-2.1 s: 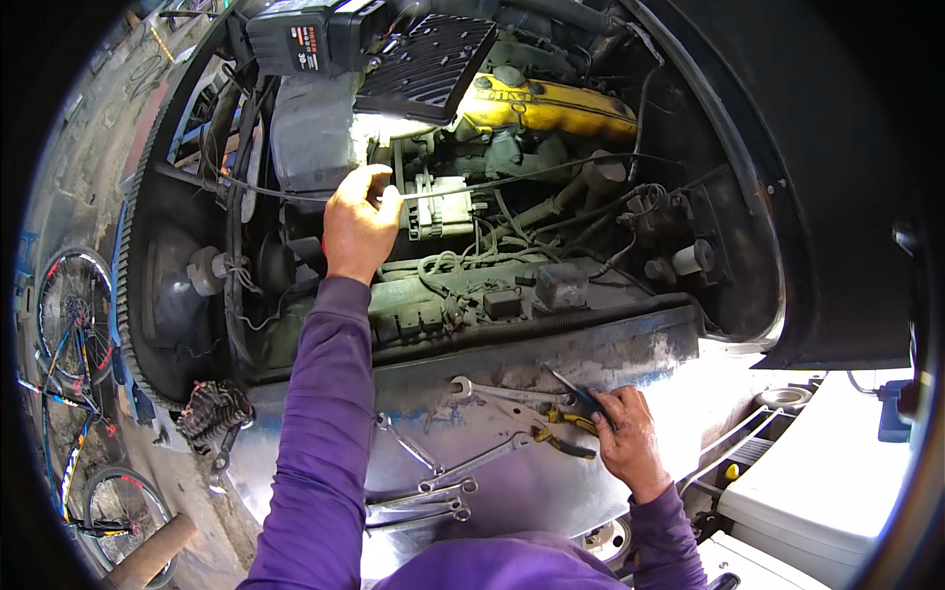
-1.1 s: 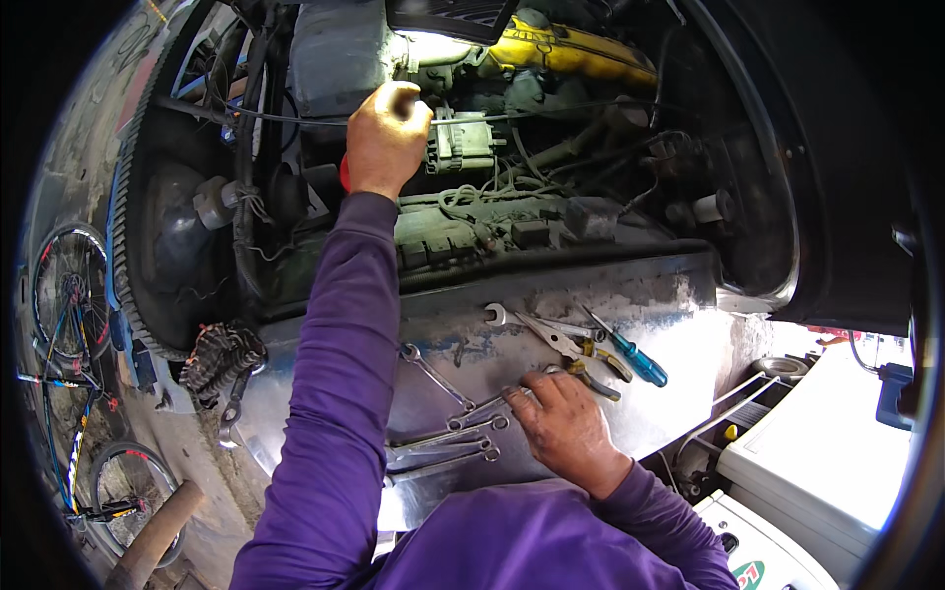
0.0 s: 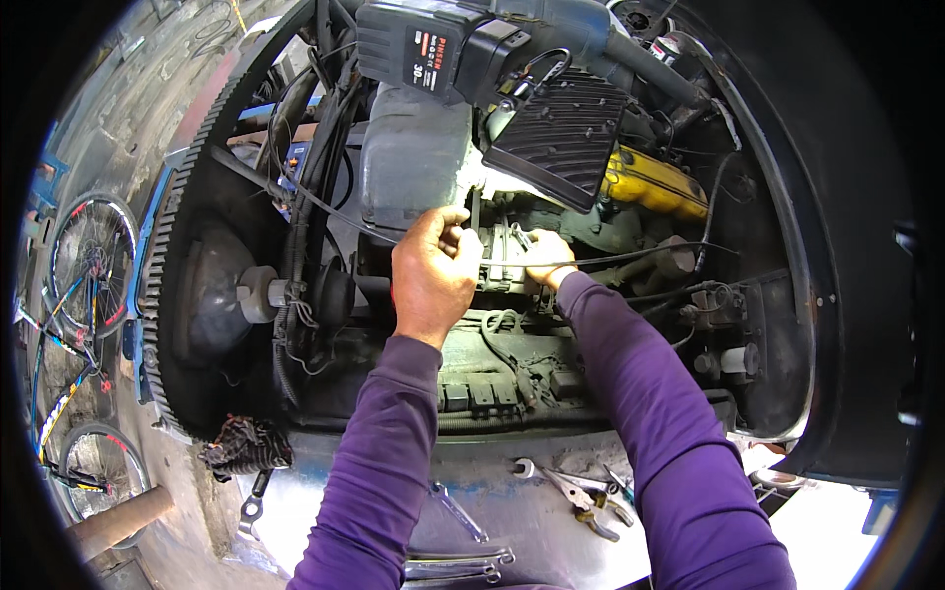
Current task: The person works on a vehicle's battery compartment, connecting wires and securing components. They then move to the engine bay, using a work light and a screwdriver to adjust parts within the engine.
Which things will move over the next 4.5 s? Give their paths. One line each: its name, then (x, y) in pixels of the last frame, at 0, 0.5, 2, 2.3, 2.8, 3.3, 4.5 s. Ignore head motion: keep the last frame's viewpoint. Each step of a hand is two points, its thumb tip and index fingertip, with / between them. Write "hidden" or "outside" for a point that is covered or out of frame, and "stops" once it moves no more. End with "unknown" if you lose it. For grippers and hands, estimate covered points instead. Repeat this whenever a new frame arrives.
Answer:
yellow-handled pliers: (585, 503) (585, 503) (585, 503) (585, 503) (585, 503) (585, 503) (520, 541)
silver combination wrench: (526, 242) (533, 263) (538, 259) (534, 257) (535, 261) (500, 522) (465, 543)
larger silver open-jaw wrench: (565, 478) (565, 478) (565, 478) (565, 478) (565, 478) (565, 478) (546, 500)
right hand: (518, 248)/(522, 238) (515, 248)/(517, 254) (521, 231)/(530, 238) (516, 238)/(521, 242) (529, 269)/(521, 257) (509, 538)/(505, 512) (564, 526)/(578, 520)

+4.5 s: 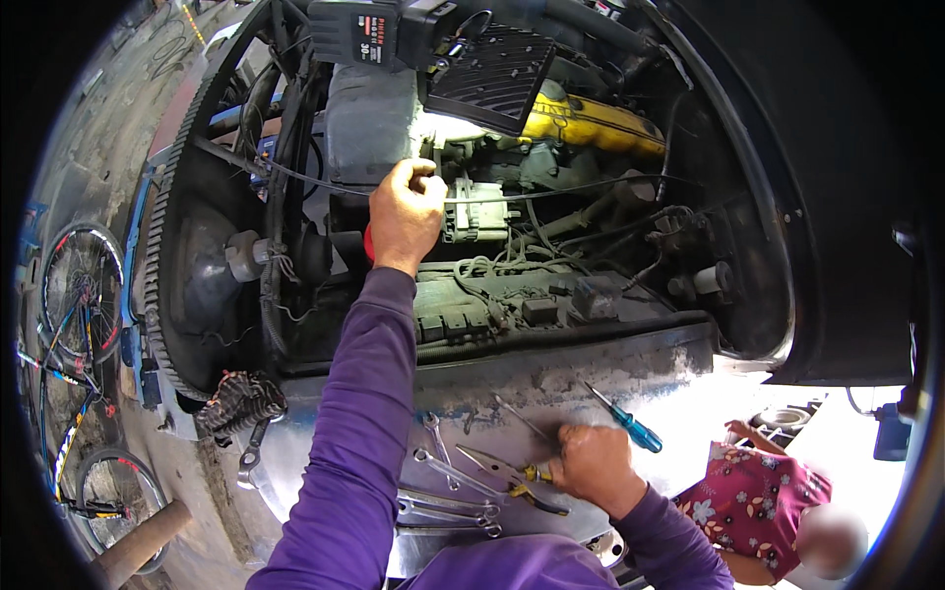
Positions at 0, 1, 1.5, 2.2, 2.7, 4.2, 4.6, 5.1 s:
thin black cable: (472, 201) (463, 207) (462, 195) (453, 203) (457, 192) (454, 205) stops
larger silver open-jaw wrench: (534, 428) (500, 211) (494, 214) (490, 218) (507, 207) (491, 220) (501, 213) (479, 227)
left hand: (434, 180)/(429, 171) (425, 187)/(420, 179) (428, 187)/(424, 179) (419, 187)/(416, 177) stops
right hand: (559, 456)/(572, 449) (498, 222)/(500, 218) (474, 196)/(478, 204) (479, 198)/(483, 195) (486, 174)/(493, 179) (477, 203)/(476, 199) (479, 191)/(487, 193) (462, 207)/(466, 196)

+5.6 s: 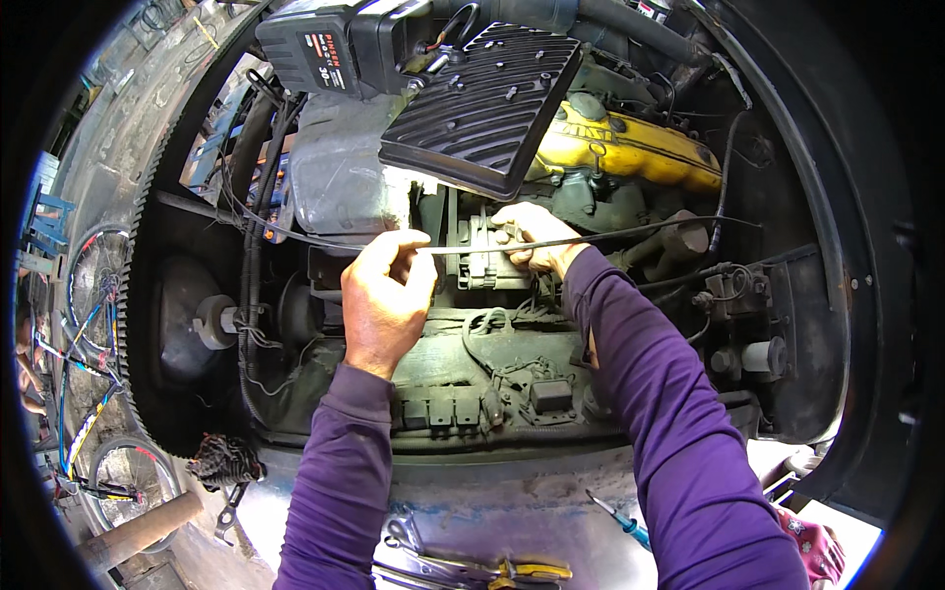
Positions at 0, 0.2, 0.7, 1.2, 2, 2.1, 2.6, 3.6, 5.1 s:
larger silver open-jaw wrench: (521, 251) (508, 268) (513, 259) (513, 264) (523, 267) (519, 258) (522, 250) (523, 250) (508, 262)
right hand: (496, 220)/(500, 227) (491, 250)/(491, 244) (498, 236)/(502, 244) (501, 234)/(501, 235) (500, 239)/(505, 231) (497, 236)/(498, 237) (501, 206)/(513, 214) (498, 220)/(506, 224) (492, 246)/(491, 225)

